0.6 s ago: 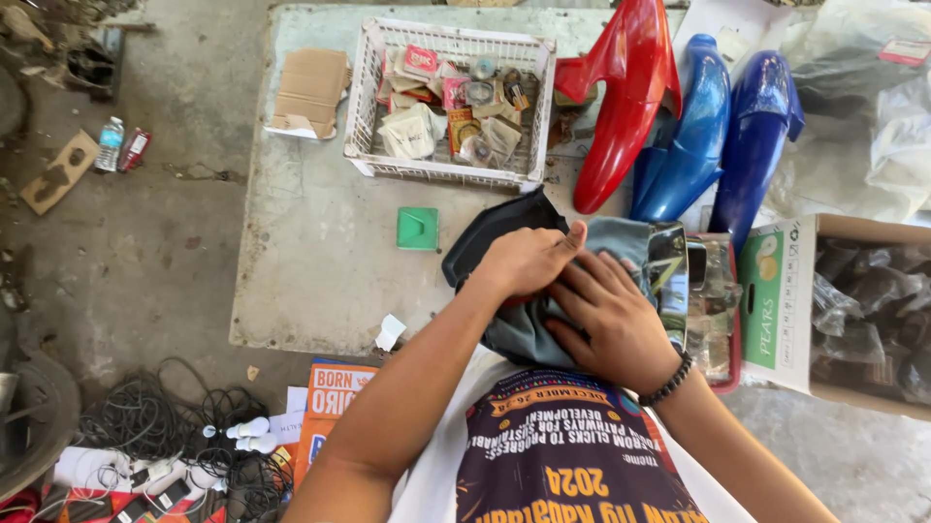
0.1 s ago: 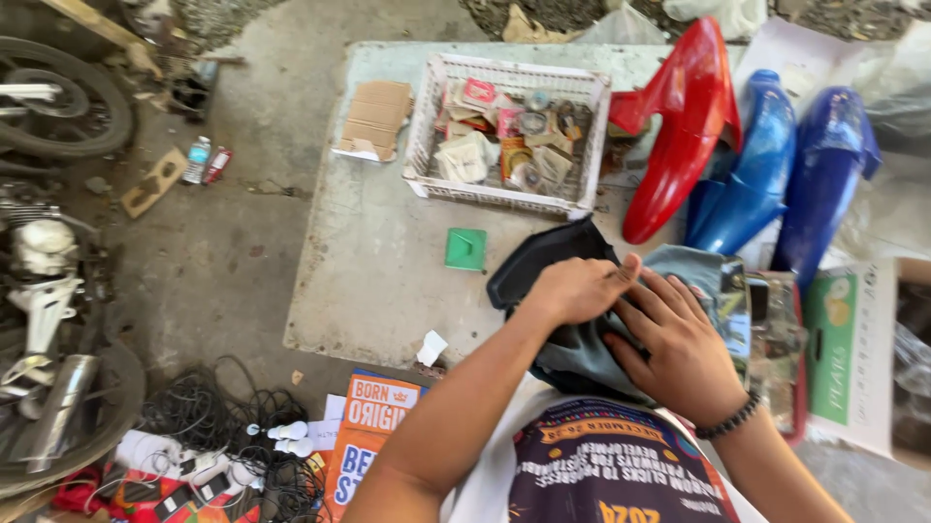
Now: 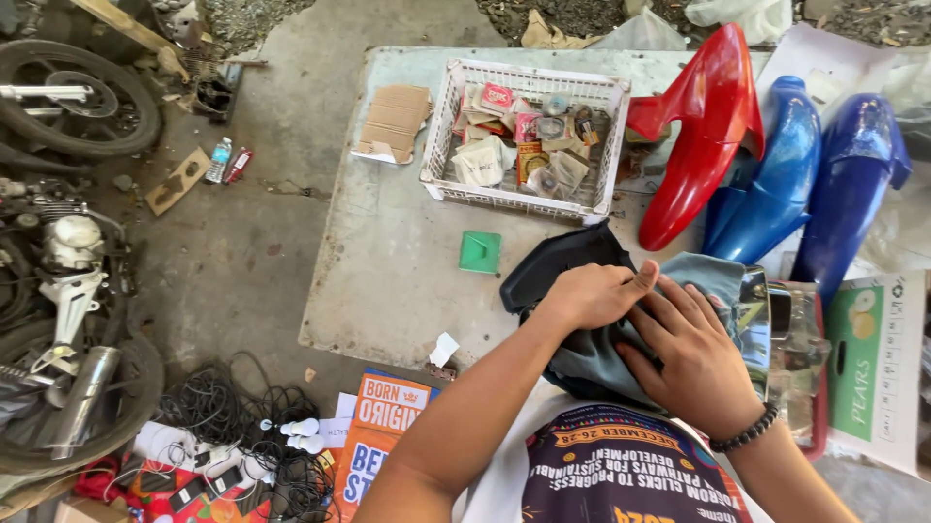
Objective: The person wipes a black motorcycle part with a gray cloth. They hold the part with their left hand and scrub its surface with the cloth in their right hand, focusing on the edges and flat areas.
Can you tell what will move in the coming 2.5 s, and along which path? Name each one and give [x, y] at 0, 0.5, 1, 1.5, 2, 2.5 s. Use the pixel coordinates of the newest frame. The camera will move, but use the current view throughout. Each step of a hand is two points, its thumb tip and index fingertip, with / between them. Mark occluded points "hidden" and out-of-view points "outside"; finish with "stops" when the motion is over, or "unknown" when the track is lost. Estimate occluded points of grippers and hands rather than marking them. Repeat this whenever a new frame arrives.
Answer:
gray cloth: [647, 334] [636, 339] [659, 338] [646, 342] [629, 342] [682, 337]
left hand: [657, 274]/[626, 302] [655, 273]/[623, 304] [660, 272]/[636, 303] [654, 260]/[630, 287] [667, 262]/[636, 288] [660, 268]/[651, 284]
right hand: [623, 346]/[629, 307] [626, 360]/[624, 324] [632, 347]/[634, 307] [636, 351]/[634, 311] [599, 368]/[599, 335] [722, 322]/[739, 279]

